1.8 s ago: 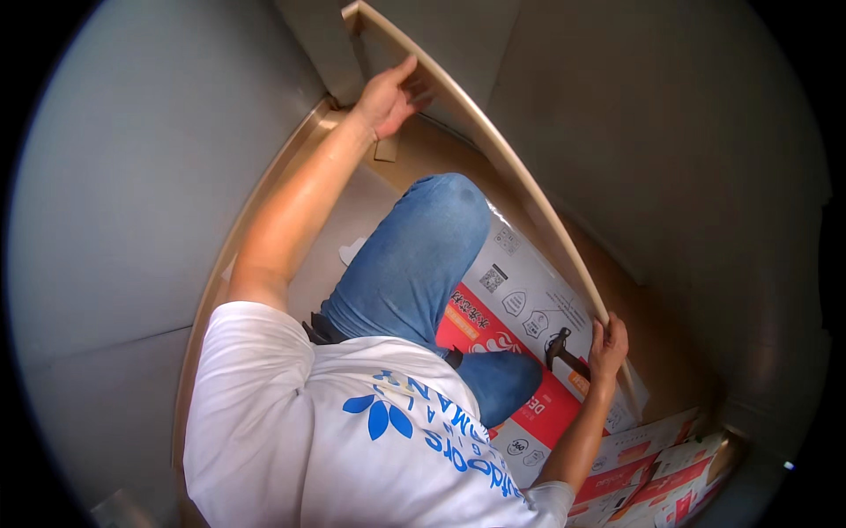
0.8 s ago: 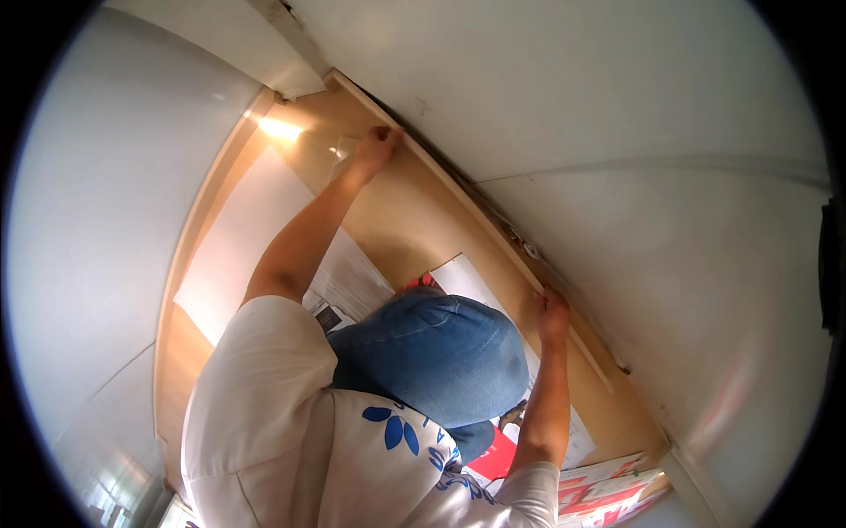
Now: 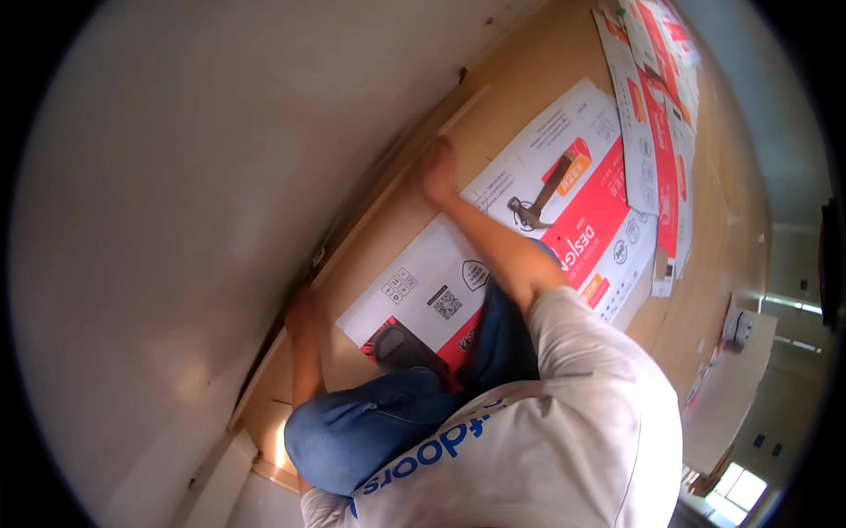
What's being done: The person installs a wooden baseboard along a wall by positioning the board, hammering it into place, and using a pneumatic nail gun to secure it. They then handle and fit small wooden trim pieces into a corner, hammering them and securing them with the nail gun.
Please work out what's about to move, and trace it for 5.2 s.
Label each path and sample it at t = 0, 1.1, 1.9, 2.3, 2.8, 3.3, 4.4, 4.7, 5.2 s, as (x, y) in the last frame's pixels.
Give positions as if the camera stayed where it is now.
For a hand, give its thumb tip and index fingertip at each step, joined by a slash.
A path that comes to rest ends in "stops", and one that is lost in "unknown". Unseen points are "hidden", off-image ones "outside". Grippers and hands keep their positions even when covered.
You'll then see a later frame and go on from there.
long wooden baseboard: (364, 222) (386, 230) (381, 215) (358, 247) (361, 234) (367, 245) (361, 234) stops
left hand: (316, 296)/(308, 295) (352, 295)/(349, 286) (341, 266)/(339, 261) (321, 325)/(314, 314) (327, 306)/(318, 297) (334, 283)/(331, 275) (319, 306)/(312, 295) (321, 304)/(313, 292) (315, 306)/(308, 297)
right hand: (421, 154)/(437, 139) (439, 142)/(436, 132) (447, 135)/(452, 121) (416, 151)/(433, 136) (418, 140)/(440, 126) (456, 137)/(464, 128) (411, 143)/(436, 128) stops

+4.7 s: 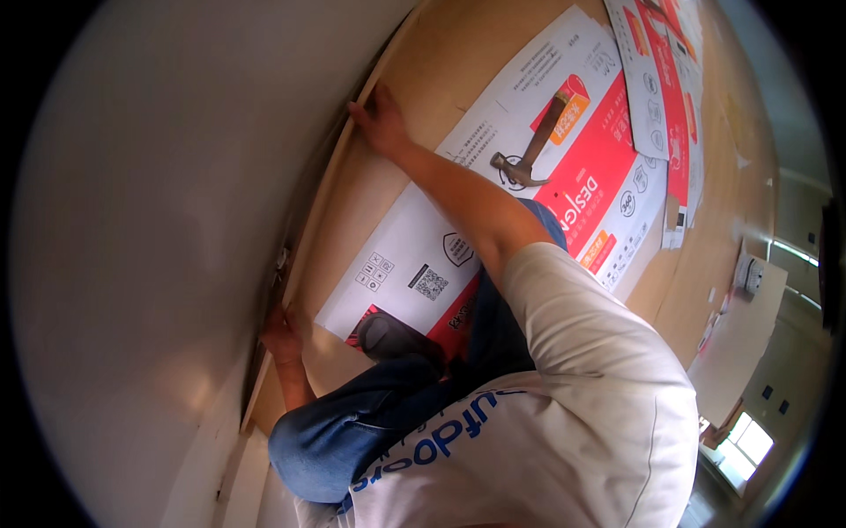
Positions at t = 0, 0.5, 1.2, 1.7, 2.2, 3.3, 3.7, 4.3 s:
long wooden baseboard: (313, 222) (313, 223) (313, 214) (311, 214) (308, 216) (297, 250) (286, 287) (298, 235)
left hand: (290, 306)/(280, 294) (285, 307)/(277, 297) (287, 304)/(277, 294) (284, 303)/(276, 296) (279, 303)/(269, 295) (257, 362)/(268, 349) (255, 377)/(257, 373) (257, 348)/(247, 357)

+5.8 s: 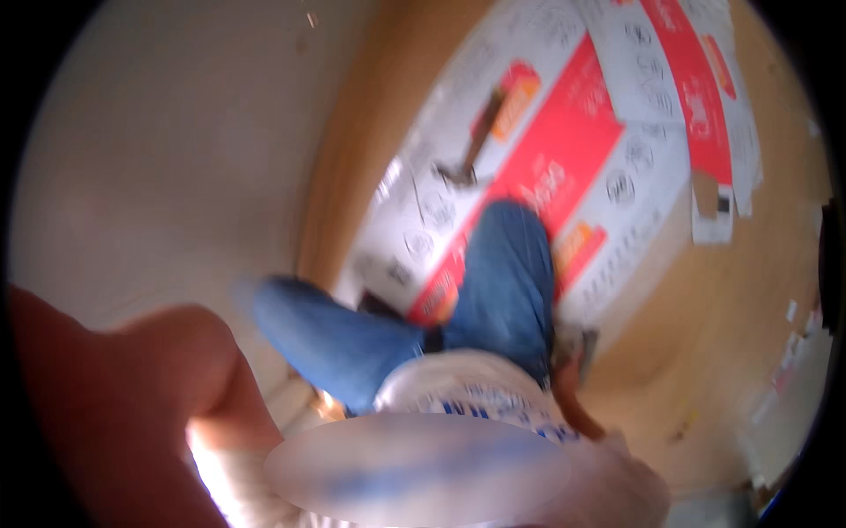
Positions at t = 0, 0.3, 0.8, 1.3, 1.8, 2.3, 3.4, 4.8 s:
long wooden baseboard: (315, 211) (315, 211) (315, 211) (352, 167) (351, 165) (349, 173) (353, 189) (353, 184)
claw hammer: (478, 140) (478, 140) (478, 140) (478, 140) (478, 140) (478, 140) (478, 140) (455, 131)
silver pneumatic nail gun: (576, 354) (593, 312) (617, 225) (551, 114) (551, 113) (549, 112) (552, 116) (515, 105)
right hand: (563, 349)/(582, 336) (579, 267)/(594, 248) (616, 258)/(638, 233) (572, 158)/(580, 125) (573, 160)/(582, 124) (573, 158)/(581, 122) (575, 160)/(583, 124) (457, 145)/(453, 137)

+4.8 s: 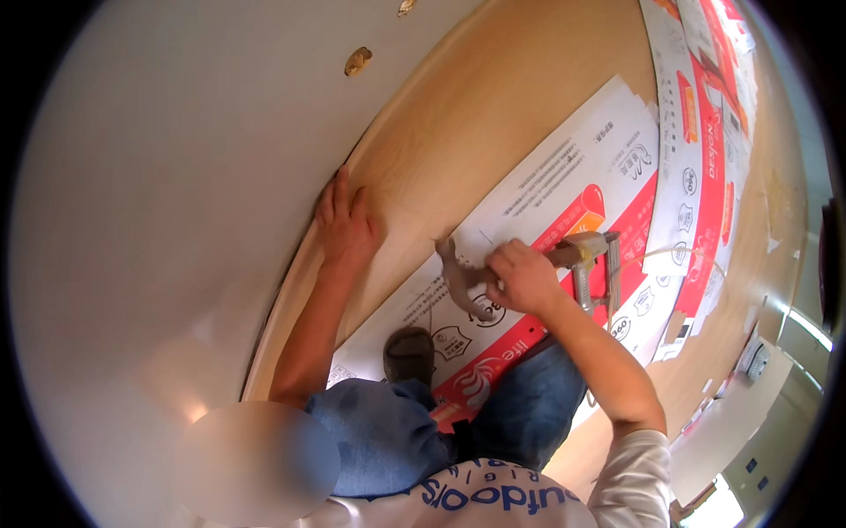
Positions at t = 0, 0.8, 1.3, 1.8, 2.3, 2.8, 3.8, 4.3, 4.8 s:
long wooden baseboard: (307, 253) (304, 256) (304, 256) (306, 262) (304, 263) (302, 264) (302, 270) (304, 266) (269, 324)
claw hammer: (509, 268) (394, 167) (448, 363) stops
silver pneumatic nail gun: (595, 264) (595, 264) (595, 264) (596, 228) (455, 159) (450, 156) (423, 183) (451, 225) (443, 308)
left hand: (364, 215)/(362, 191) (372, 213)/(368, 193) (365, 218)/(366, 205) (368, 218)/(370, 202) (367, 221)/(370, 208) (369, 223)/(369, 218) (379, 222)/(369, 182) (367, 218)/(365, 204) (302, 341)/(304, 334)
right hand: (495, 276)/(493, 264) (415, 134)/(410, 144) (537, 276)/(554, 260) (585, 245)/(598, 219) (467, 162)/(456, 149) (462, 160)/(450, 145) (434, 184)/(423, 173) (470, 226)/(458, 214) (476, 270)/(458, 271)

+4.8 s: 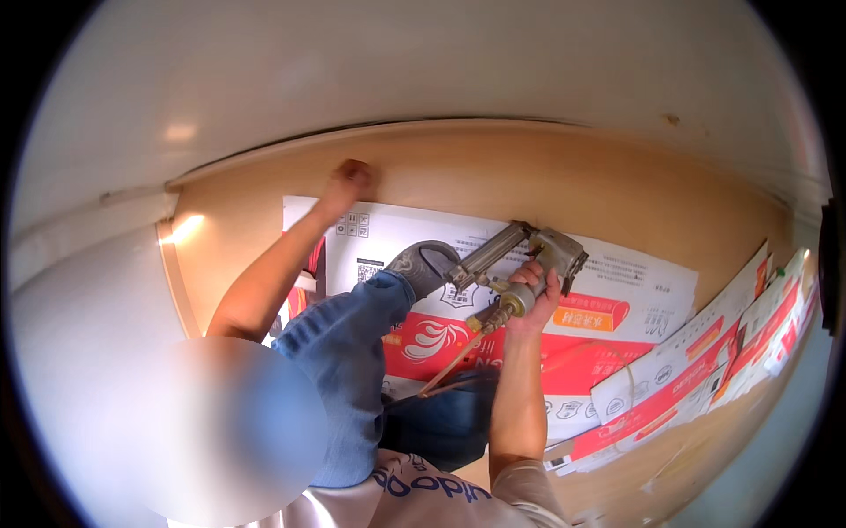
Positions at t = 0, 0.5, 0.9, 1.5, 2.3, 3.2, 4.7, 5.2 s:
long wooden baseboard: (364, 135) (364, 131) (353, 131) (349, 134) (346, 134) (347, 129) (320, 127) (320, 127)
silver pneumatic nail gun: (529, 264) (434, 191) (417, 170) (419, 171) (417, 175) (458, 178) (479, 277) (493, 274)
left hand: (371, 173)/(374, 171) (361, 135)/(368, 125) (358, 133)/(372, 120) (359, 134)/(370, 124) (357, 138)/(371, 124) (355, 134)/(369, 122) (291, 183)/(294, 180) (231, 402)/(231, 397)
right hand: (553, 269)/(541, 257) (454, 221)/(438, 182) (437, 198)/(422, 170) (435, 198)/(424, 170) (432, 193)/(423, 172) (473, 198)/(458, 165) (479, 310)/(483, 264) (499, 298)/(501, 250)

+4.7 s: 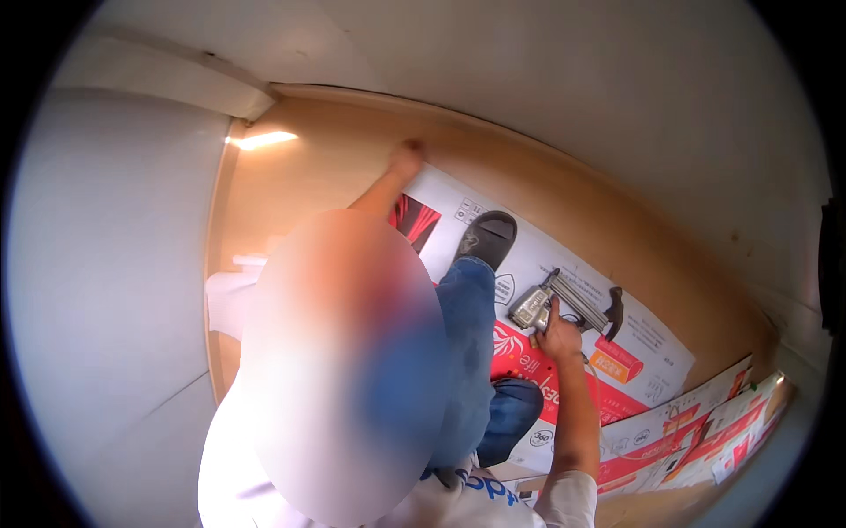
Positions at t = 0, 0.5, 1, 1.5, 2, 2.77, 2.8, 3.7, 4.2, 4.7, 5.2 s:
claw hammer: (601, 317) (601, 317) (601, 317) (625, 341) (612, 339) (312, 90) (305, 80) (317, 133) (323, 144) (237, 58) (252, 65)
silver pneumatic nail gun: (555, 304) (559, 309) (491, 279) (431, 247) stops
flat rectangular wood offcut: hidden hidden (283, 235) (298, 231) (254, 239) (238, 237) (238, 237) (238, 237) hidden hidden hidden
small wooden trim piece: hidden hidden hidden hidden hidden (304, 81) (308, 81) (303, 107) (294, 91) stops
left hand: (416, 148)/(415, 147) (227, 337)/(227, 332) (286, 204)/(290, 198) (292, 249)/(277, 223) (254, 227)/(245, 217) (312, 100)/(308, 77) (314, 100)/(311, 77) (299, 112)/(303, 113) (296, 85)/(298, 98) stops
right hand: (538, 332)/(557, 295) (553, 328)/(571, 288) (483, 300)/(503, 264) (594, 333)/(599, 344) (607, 341)/(605, 349) (285, 73)/(293, 84) (284, 62)/(290, 74) (330, 141)/(342, 141) (340, 155)/(356, 156) (245, 59)/(249, 54) (268, 58)/(268, 58)

